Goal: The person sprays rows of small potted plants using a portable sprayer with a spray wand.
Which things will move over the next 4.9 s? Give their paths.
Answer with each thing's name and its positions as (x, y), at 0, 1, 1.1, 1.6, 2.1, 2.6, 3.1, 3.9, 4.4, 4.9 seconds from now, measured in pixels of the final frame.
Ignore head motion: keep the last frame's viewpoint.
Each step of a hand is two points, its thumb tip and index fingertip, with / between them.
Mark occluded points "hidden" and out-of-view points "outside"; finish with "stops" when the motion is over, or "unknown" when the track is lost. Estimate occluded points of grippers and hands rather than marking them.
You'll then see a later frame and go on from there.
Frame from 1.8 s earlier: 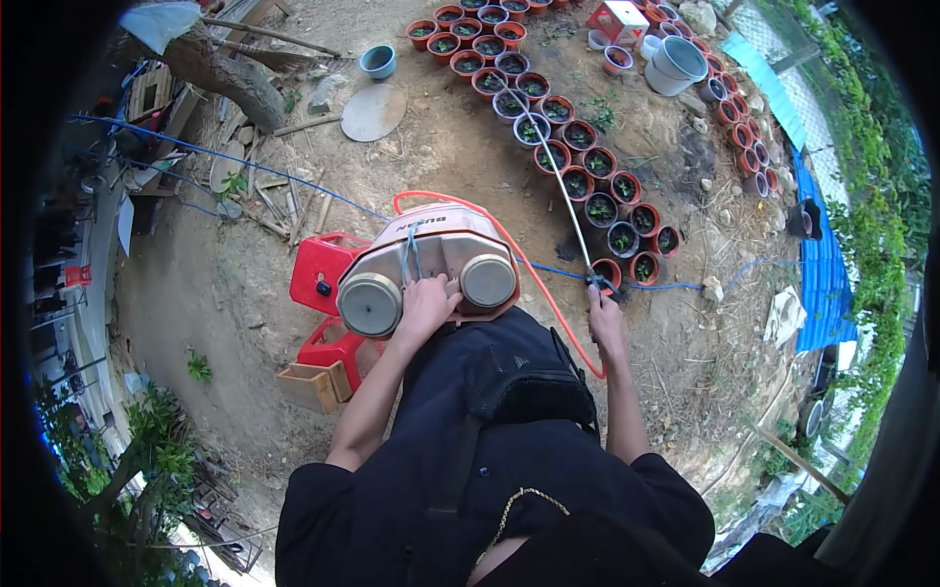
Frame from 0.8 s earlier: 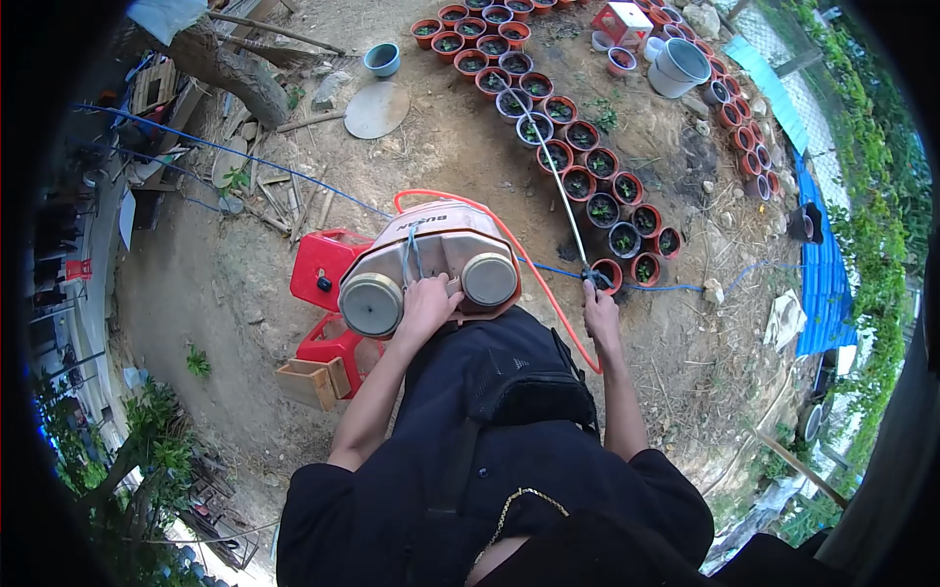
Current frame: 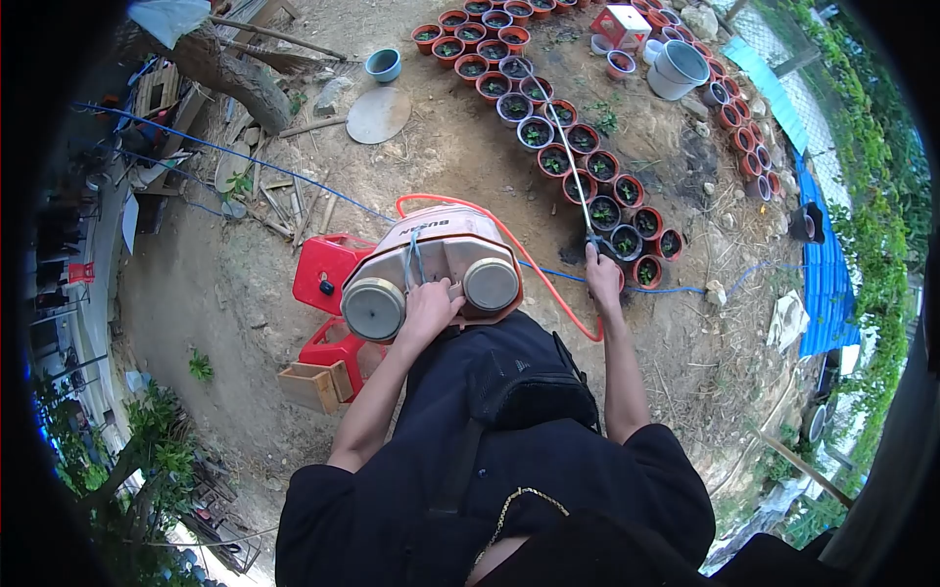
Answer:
metal spray wand with orange hose: (567, 150) (568, 142) (567, 142) (569, 141) (568, 140) (558, 129) (549, 112) (551, 113) (545, 117) (542, 140)
right hand: (590, 245)/(593, 268) (593, 230)/(592, 256) (592, 229)/(591, 256) (592, 231)/(593, 256) (591, 230)/(593, 256) (583, 211)/(583, 237) (572, 179)/(573, 205) (578, 189)/(581, 213) (580, 201)/(583, 228) (579, 225)/(582, 251)

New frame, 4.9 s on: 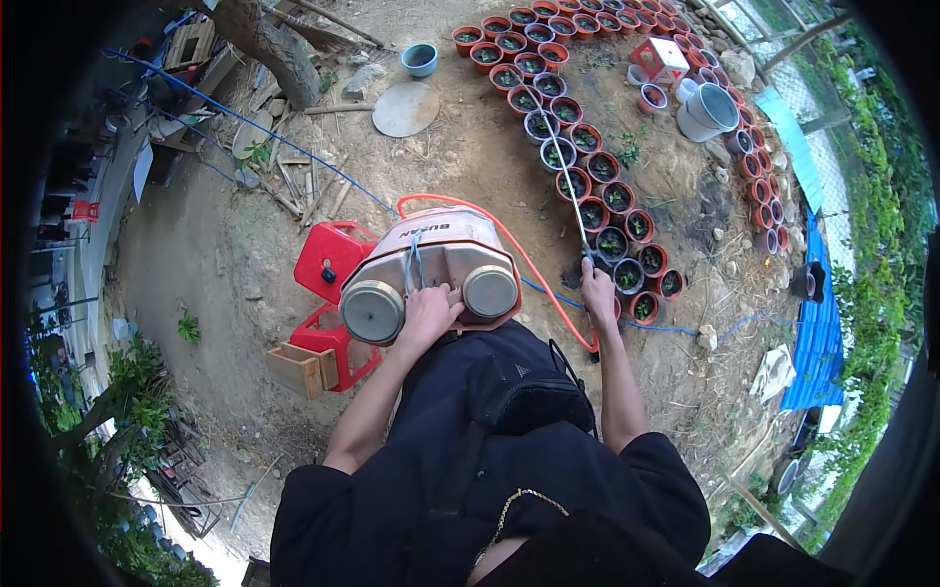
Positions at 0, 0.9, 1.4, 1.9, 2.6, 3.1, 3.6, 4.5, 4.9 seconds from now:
white and orange sprayer tank: (433, 270) (447, 268) (455, 250) (450, 233) (441, 181) (457, 163) (479, 171) (501, 195) (499, 194)
metal spray wand with orange hose: (564, 167) (565, 171) (565, 156) (560, 132) (552, 95) (559, 90) (573, 89) (580, 87) (562, 65)
left hand: (461, 305)/(445, 298) (473, 310)/(457, 300) (479, 303)/(467, 290) (479, 267)/(462, 259) (468, 201)/(451, 201) (484, 187)/(468, 184) (509, 191)/(491, 190) (537, 216)/(517, 214) (536, 214)/(517, 214)
right hand: (586, 258)/(585, 282) (588, 265)/(586, 288) (589, 252)/(588, 273) (586, 222)/(585, 247) (589, 173)/(591, 196) (599, 165)/(602, 190) (621, 165)/(623, 190) (624, 158)/(627, 183) (596, 114)/(602, 140)

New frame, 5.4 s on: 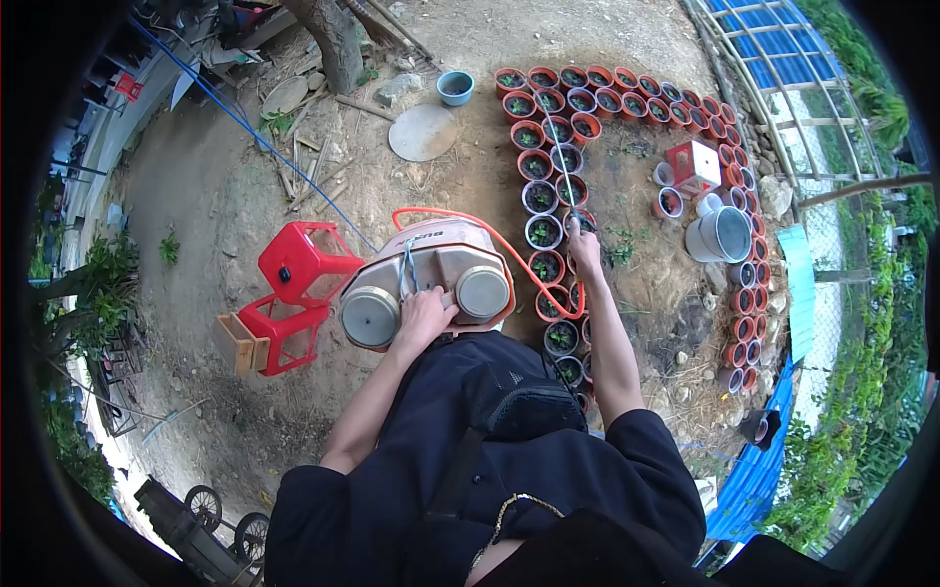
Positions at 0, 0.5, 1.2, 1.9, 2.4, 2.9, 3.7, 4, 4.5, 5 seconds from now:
metal spray wand with orange hose: (560, 153) (573, 143) (576, 140) (574, 141) (587, 176) (585, 189) (585, 190) (585, 184) (604, 180) (614, 184)
right hand: (573, 219)/(571, 245) (578, 215)/(577, 233) (581, 201)/(579, 218) (580, 204)/(581, 223) (592, 259)/(586, 283) (590, 277)/(583, 303) (588, 275)/(579, 298) (588, 268)/(581, 291) (595, 264)/(586, 284) (605, 262)/(596, 282)

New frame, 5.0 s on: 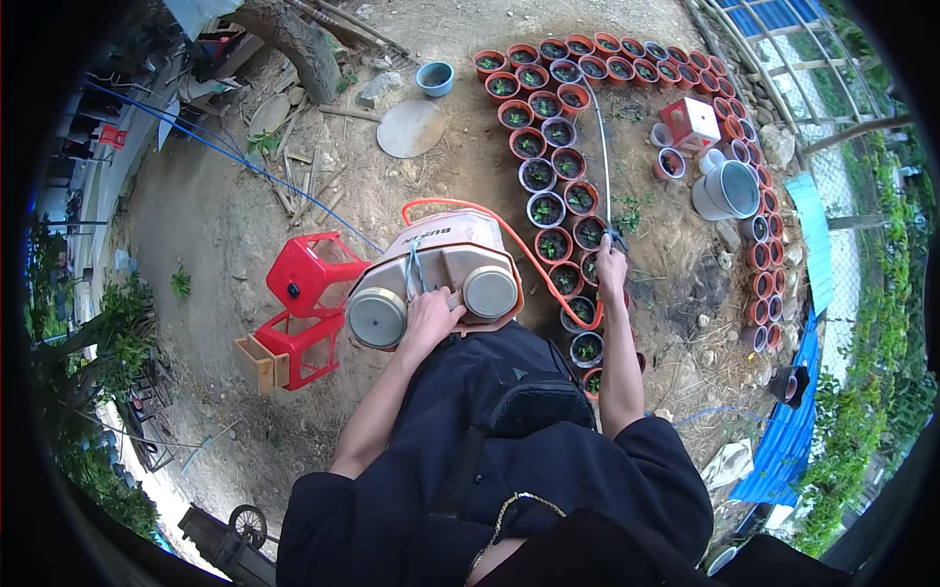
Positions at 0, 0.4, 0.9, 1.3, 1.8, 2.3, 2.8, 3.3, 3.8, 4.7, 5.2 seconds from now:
white and orange sprayer tank: (435, 274) (434, 276) (432, 278) (430, 279) (431, 273) (427, 242) (406, 193) (390, 174) (399, 160) (413, 152) (413, 154)
metal spray wand with orange hose: (605, 153) (603, 158) (597, 147) (594, 140) (596, 143) (589, 130) (572, 94) (562, 91) (568, 86) stops
right hand: (607, 234)/(601, 255) (606, 242)/(599, 264) (603, 225)/(599, 247) (600, 218)/(597, 240) (601, 220)/(599, 240) (592, 210)/(583, 236) (574, 165)/(570, 191) (566, 159)/(562, 187) (575, 162)/(572, 190) stops

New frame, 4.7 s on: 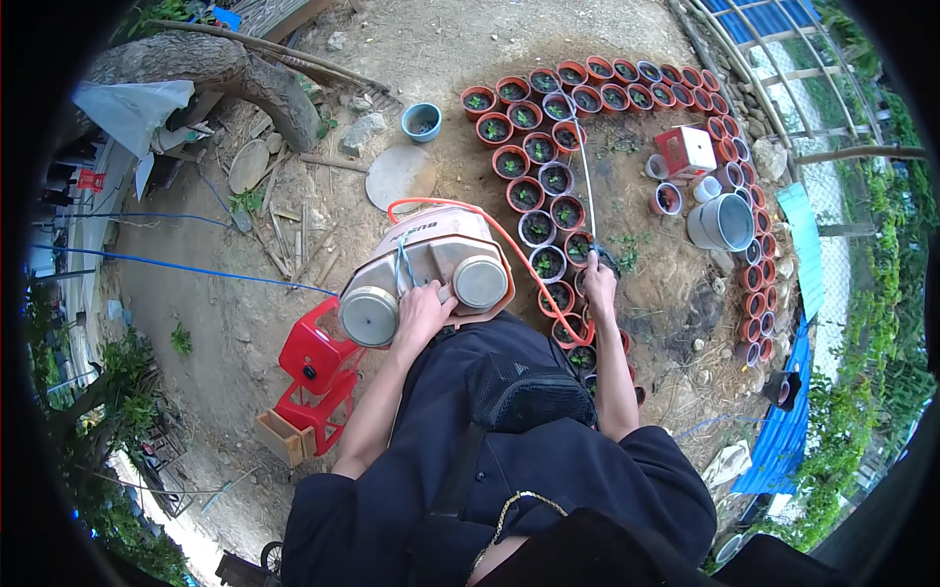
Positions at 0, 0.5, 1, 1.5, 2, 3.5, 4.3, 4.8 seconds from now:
metal spray wand with orange hose: (586, 170) (584, 169) (587, 165) (586, 165) (586, 173) (607, 154) (607, 147) (608, 141)
right hand: (594, 252)/(588, 275) (590, 250)/(585, 273) (592, 248)/(588, 270) (594, 254)/(585, 277) (593, 258)/(587, 282) (608, 223)/(604, 244) (607, 214)/(603, 233) (607, 211)/(603, 231)

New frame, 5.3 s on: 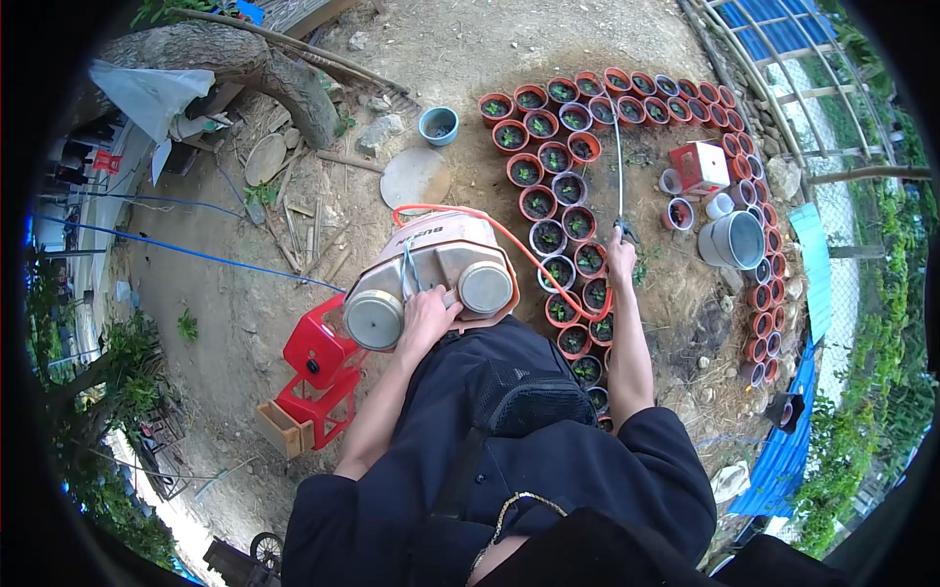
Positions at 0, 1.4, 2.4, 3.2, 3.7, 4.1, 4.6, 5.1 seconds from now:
white and orange sprayer tank: (432, 274) (433, 279) (450, 272) (448, 272) (448, 272) (448, 262) (442, 217) (426, 162)
metal spray wand with orange hose: (618, 154) (616, 163) (628, 214) (628, 209) (651, 193) (649, 186) (637, 179) (616, 134)
left hand: (459, 305)/(442, 299) (461, 310)/(443, 304) (470, 307)/(453, 298) (466, 307)/(449, 298) (464, 307)/(447, 295) (461, 298)/(444, 288) (447, 256)/(432, 248) (431, 195)/(419, 187)
right hand: (617, 226)/(611, 246) (616, 233)/(612, 253) (614, 308)/(602, 329) (613, 296)/(600, 315) (630, 267)/(617, 285) (631, 266)/(618, 286) (616, 254)/(602, 276) (596, 202)/(584, 226)

